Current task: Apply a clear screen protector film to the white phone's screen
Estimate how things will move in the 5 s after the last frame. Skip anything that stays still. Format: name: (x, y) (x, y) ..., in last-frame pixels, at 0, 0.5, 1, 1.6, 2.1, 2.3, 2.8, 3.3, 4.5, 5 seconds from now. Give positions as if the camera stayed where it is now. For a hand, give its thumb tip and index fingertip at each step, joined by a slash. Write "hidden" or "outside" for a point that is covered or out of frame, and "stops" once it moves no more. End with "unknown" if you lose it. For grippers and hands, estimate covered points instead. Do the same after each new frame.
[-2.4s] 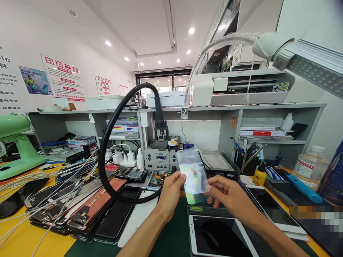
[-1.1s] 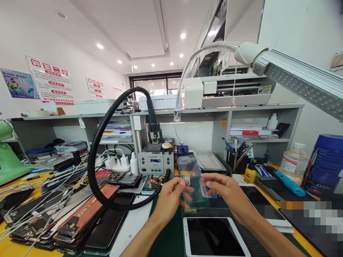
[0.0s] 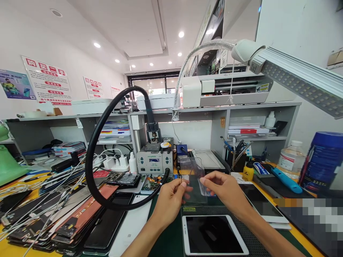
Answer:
clear screen protector film: (195, 183) (196, 182) (206, 166) (211, 170) (211, 171) (211, 170) (211, 170) (212, 169) (207, 193) (205, 195)
clear plastic backing sheet: (190, 180) (189, 179) (155, 169) (152, 185) (154, 185) stops
left hand: (187, 182)/(192, 184) (187, 180)/(191, 183) (161, 164)/(162, 167) (140, 190)/(146, 185) (144, 196)/(147, 190) (146, 196)/(146, 189) (148, 200)/(147, 192) (149, 199)/(145, 194) (178, 218)/(181, 207) (189, 228)/(189, 214)
right hand: (200, 177)/(202, 183) (200, 176)/(201, 183) (211, 167)/(210, 170) (216, 164)/(216, 167) (215, 166)/(217, 168) (216, 165)/(217, 168) (216, 165)/(216, 168) (217, 164)/(217, 168) (209, 179)/(209, 185) (208, 181)/(207, 187)

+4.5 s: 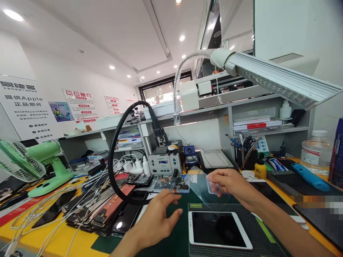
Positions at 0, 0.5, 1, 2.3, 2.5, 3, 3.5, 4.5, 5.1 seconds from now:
clear screen protector film: (205, 188) (205, 191) (209, 193) (212, 217) (213, 218) (212, 221) stops
left hand: (180, 211)/(183, 201) (191, 220)/(192, 209) (189, 196)/(192, 181) (196, 229)/(197, 213) (197, 234)/(198, 217) (194, 214)/(197, 205) (196, 215)/(194, 212) stops
right hand: (206, 176)/(208, 182) (207, 179)/(208, 184) (208, 182)/(210, 187) (226, 202)/(225, 205) (224, 204)/(225, 208) (223, 206)/(227, 212) (222, 206)/(227, 213) (225, 212)/(229, 216) (226, 214)/(230, 216)

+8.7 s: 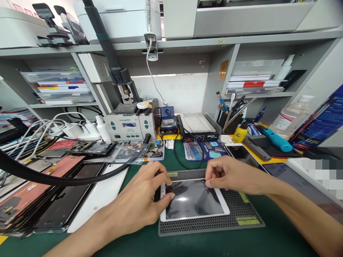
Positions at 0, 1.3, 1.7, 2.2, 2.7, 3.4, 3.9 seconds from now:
left hand: (171, 194)/(170, 190) (172, 193)/(171, 186) (171, 193)/(170, 186) (171, 195)/(171, 182) (170, 194)/(171, 183) (171, 193)/(168, 190) (171, 193)/(169, 191)

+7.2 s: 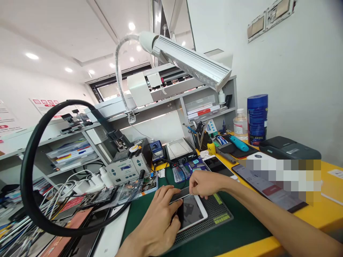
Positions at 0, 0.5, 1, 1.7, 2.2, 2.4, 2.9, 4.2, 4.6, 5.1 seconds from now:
left hand: (176, 216)/(186, 206) (182, 219)/(190, 203) (189, 225)/(195, 203) (206, 250)/(205, 215) (193, 253)/(192, 218) outside/(183, 222) outside/(164, 227) outside/(199, 198) (203, 238)/(194, 198) (193, 247)/(181, 201)
right hand: (196, 196)/(194, 201) (198, 197)/(195, 201) (197, 195)/(196, 200) (197, 195)/(195, 199) (196, 195)/(196, 198) (195, 196)/(197, 198) (193, 196)/(196, 197) (195, 196)/(200, 196) (196, 197)/(199, 199) (196, 197)/(202, 196)

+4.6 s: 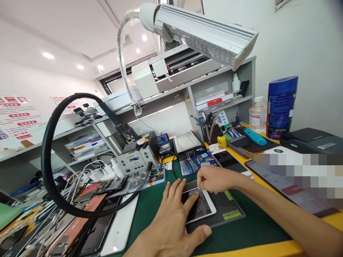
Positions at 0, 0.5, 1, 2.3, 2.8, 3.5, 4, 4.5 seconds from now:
left hand: (211, 234)/(202, 192) (200, 241)/(188, 194) (207, 243)/(207, 205) outside/(211, 203) outside/(204, 203) outside/(203, 198) (192, 241)/(184, 198) (202, 240)/(195, 197)

